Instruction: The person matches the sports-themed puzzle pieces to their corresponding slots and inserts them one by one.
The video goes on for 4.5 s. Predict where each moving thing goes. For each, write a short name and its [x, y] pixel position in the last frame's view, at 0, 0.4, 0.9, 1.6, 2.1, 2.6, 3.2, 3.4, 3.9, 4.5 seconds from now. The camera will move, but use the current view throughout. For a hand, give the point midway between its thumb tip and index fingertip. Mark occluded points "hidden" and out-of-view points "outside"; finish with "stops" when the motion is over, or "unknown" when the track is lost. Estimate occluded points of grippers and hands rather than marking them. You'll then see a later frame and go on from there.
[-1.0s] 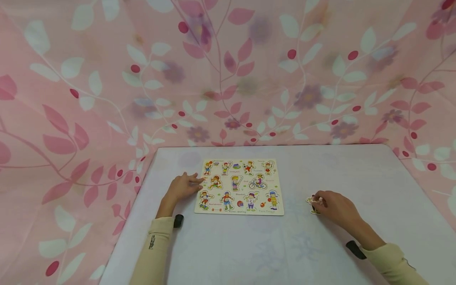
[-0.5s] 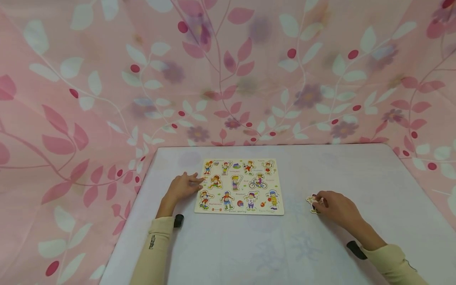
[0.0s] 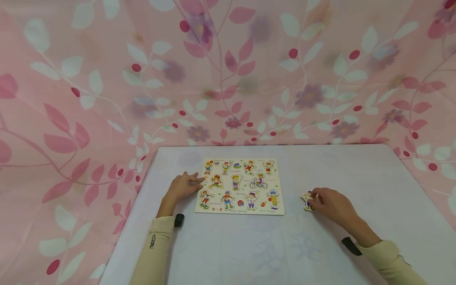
baseball player puzzle piece with purple cap: [308, 201] [295, 199] [275, 199] [256, 200] [252, 201] stops
right hand: [309, 202] [297, 200] [277, 201] [255, 201] [250, 202] [250, 203] [254, 200] [260, 198] [280, 196] [304, 195]

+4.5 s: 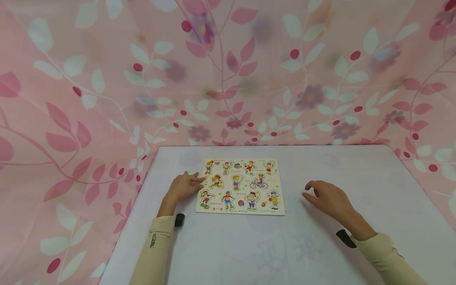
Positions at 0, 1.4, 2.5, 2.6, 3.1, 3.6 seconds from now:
puzzle piece of child in yellow with blue cap and red ball: hidden [331, 202] [318, 198] [315, 197] [297, 194] [280, 198]
right hand: [305, 195] [331, 204] [319, 202] [316, 201] [298, 197] [281, 199]

